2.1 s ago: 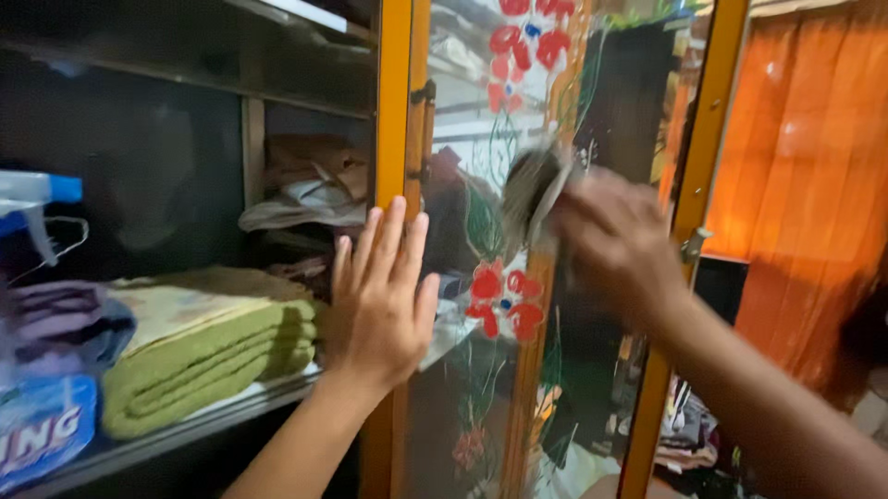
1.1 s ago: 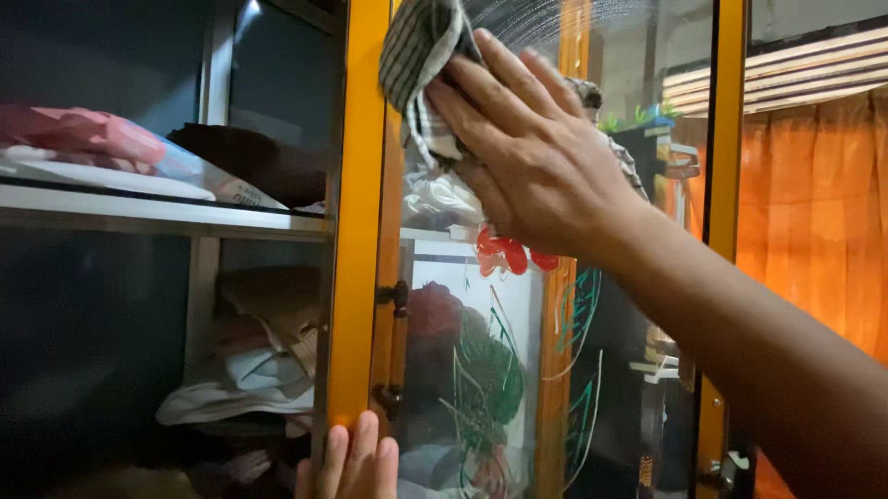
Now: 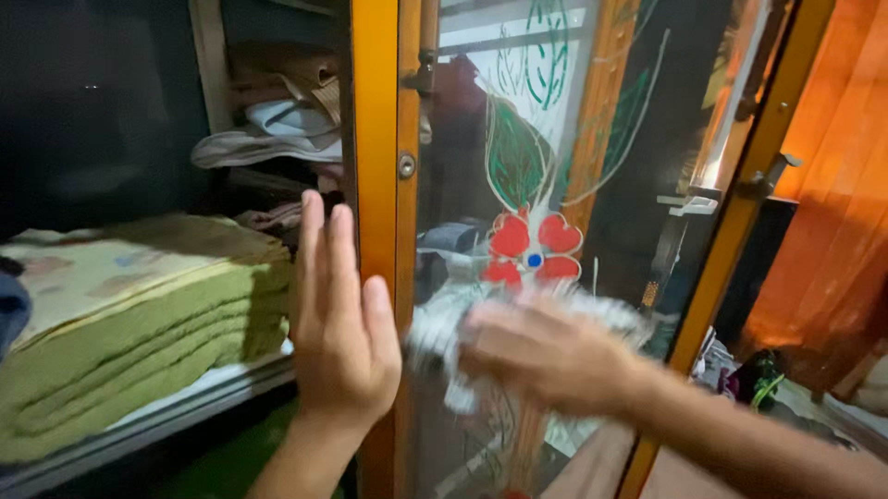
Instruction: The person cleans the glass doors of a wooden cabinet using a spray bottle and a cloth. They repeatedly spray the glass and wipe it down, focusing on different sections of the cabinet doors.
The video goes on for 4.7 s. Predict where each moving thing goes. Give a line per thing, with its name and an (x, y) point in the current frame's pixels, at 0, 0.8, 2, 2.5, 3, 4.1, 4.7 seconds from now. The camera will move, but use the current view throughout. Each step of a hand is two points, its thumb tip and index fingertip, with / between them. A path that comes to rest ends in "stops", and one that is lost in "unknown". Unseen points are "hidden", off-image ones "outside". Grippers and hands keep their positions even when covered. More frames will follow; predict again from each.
checkered cleaning cloth: (479, 326) (652, 131) (443, 398) (637, 300) (604, 494) outside outside
left hand: (371, 274)/(336, 203) (388, 267)/(339, 210) unknown
right hand: (498, 383)/(467, 355) (606, 220)/(635, 166) (445, 475)/(446, 436) (584, 348)/(628, 311) outside/(601, 491) outside outside

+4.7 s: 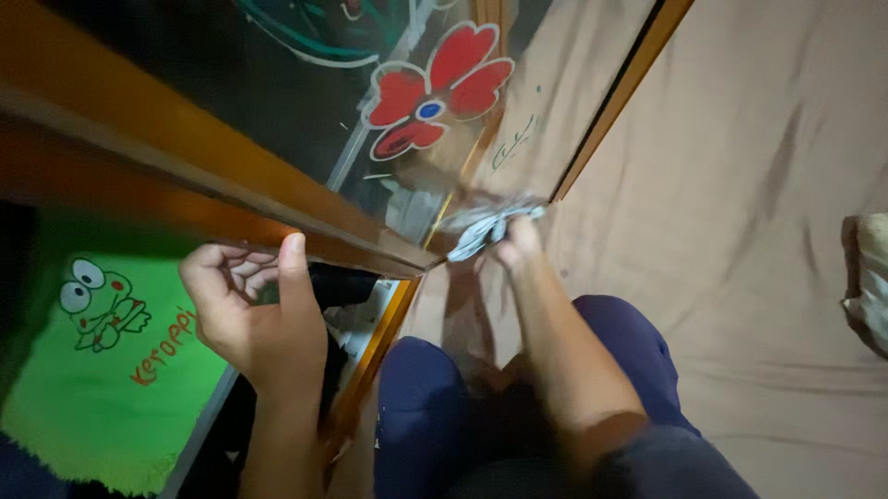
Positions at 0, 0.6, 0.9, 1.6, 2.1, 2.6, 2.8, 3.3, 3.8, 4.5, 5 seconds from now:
checkered cleaning cloth: (488, 226) (506, 211) (511, 208) (527, 196) (562, 91) (468, 31) (598, 7) (474, 185) (412, 244) (508, 196) outside
left hand: (292, 240)/(247, 248) (365, 262)/(333, 260) (408, 240)/(405, 197) (385, 247)/(373, 209) (315, 203)/(242, 135) (266, 201)/(155, 121) (261, 204)/(163, 131) (268, 192)/(216, 197) (308, 195)/(271, 202) (308, 194)/(273, 201) (290, 189)/(265, 201)
right hand: (500, 209)/(498, 204) (521, 194)/(524, 185) (528, 178)/(527, 174) (531, 174)/(515, 168) (490, 115)/(528, 67) (410, 130)/(416, 54) (501, 60)/outside (416, 217)/(428, 189) (410, 227)/(397, 231) (523, 167)/(506, 169) (495, 39)/outside

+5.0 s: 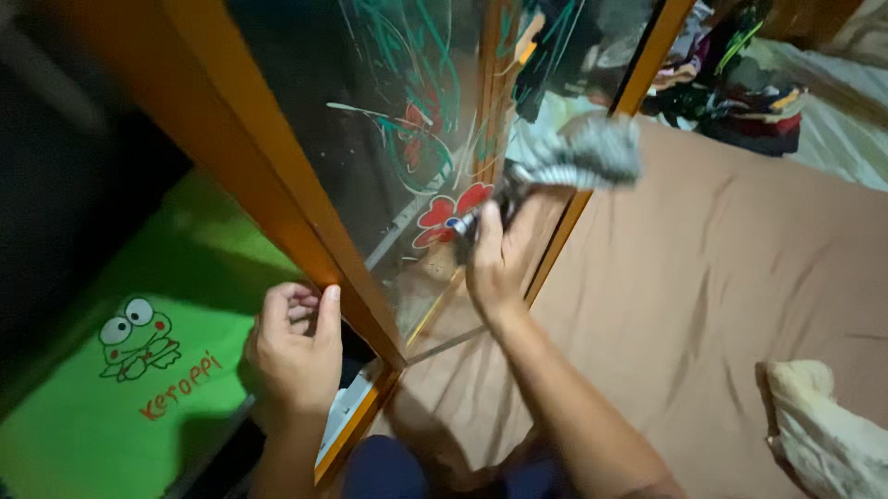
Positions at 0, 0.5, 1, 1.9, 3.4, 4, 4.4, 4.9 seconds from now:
checkered cleaning cloth: (572, 162) (458, 300) (402, 338) (460, 302) (527, 237) (526, 181) outside (308, 59)
left hand: (331, 289)/(310, 296) (311, 274)/(293, 286) (319, 261)/(299, 270) (332, 251)/(313, 260) (333, 255)/(315, 265) (324, 254)/(305, 262) (288, 214)/(244, 190) (229, 163)/(144, 70)
right hand: (499, 210)/(540, 172) (446, 290)/(454, 280) (409, 320)/(404, 322) (477, 284)/(469, 281) (471, 253)/(494, 232) (456, 226)/(474, 191) (364, 44)/outside (335, 146)/(317, 107)

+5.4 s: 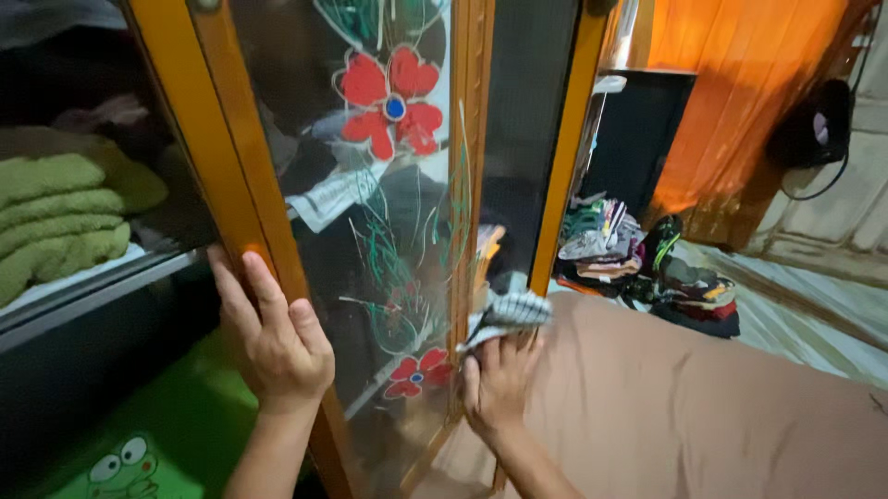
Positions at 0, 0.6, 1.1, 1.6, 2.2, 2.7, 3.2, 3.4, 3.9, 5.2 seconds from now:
checkered cleaning cloth: (508, 315) (405, 349) (418, 81) outside (564, 63) (535, 75) (334, 222) outside (309, 42) (532, 196)
left hand: (298, 297)/(248, 249) (301, 300)/(253, 250) (288, 302)/(237, 258) (281, 287)/(255, 254) (260, 293)/(235, 259) (253, 289)/(226, 254) (258, 287)/(232, 254) (264, 287)/(238, 253) (270, 287)/(248, 250) (266, 291)/(241, 260)
right hand: (467, 346)/(494, 308) (410, 382)/(400, 346) (416, 187)/(404, 142) outside (518, 178)/(531, 136) (517, 170)/(520, 124) (396, 259)/(356, 243) (415, 0)/outside (364, 135)/(332, 71) (481, 265)/(505, 230)

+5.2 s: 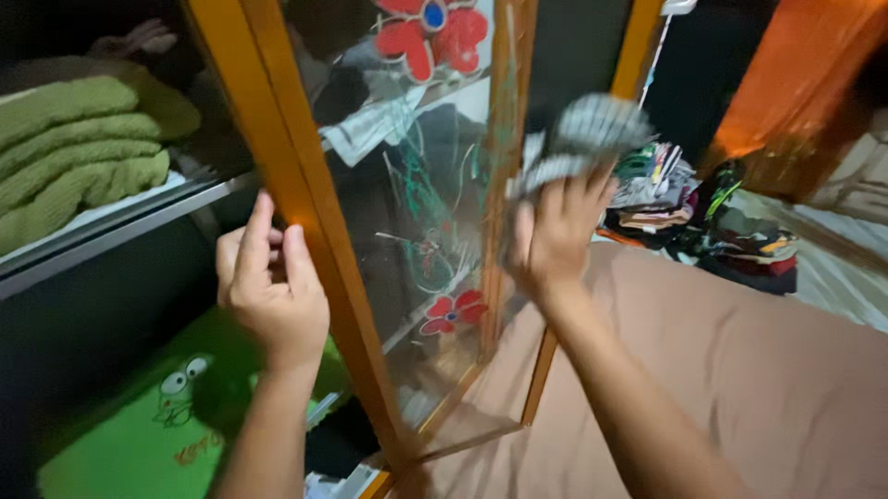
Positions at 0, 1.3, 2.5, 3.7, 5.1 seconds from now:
checkered cleaning cloth: (586, 143) (439, 420) (513, 449) (582, 296) (429, 370)
left hand: (294, 231)/(268, 196) (395, 398)/(383, 395) (404, 446)/(391, 455) (391, 393)/(375, 353) (371, 402)/(383, 356)
right hand: (520, 219)/(550, 181) (431, 425)/(448, 409) (536, 438)/(537, 431) (502, 326)/(526, 312) (403, 431)/(416, 388)

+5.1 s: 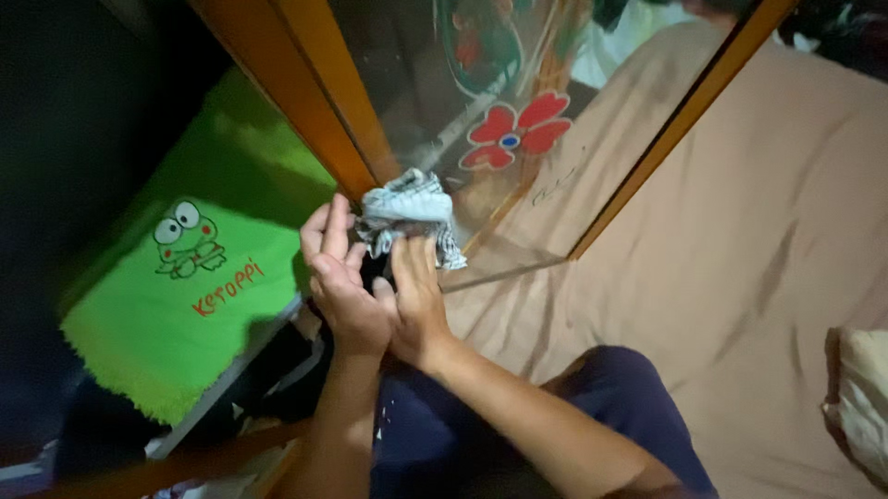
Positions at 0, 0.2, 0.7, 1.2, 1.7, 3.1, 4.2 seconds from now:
checkered cleaning cloth: (409, 215) (442, 243) (438, 283) (530, 249) (578, 138) (546, 135) outside
left hand: (322, 258)/(342, 198) (336, 268)/(342, 213) (394, 269)/(367, 240) (396, 263)/(357, 233) (365, 225)/(319, 180) (359, 234)/(329, 173) (330, 89)/(284, 37)
right hand: (381, 284)/(394, 237) (397, 282)/(413, 253) (454, 266)/(450, 259) (549, 225)/(551, 225) (482, 202)/(503, 175) (477, 179)/(513, 130) outside

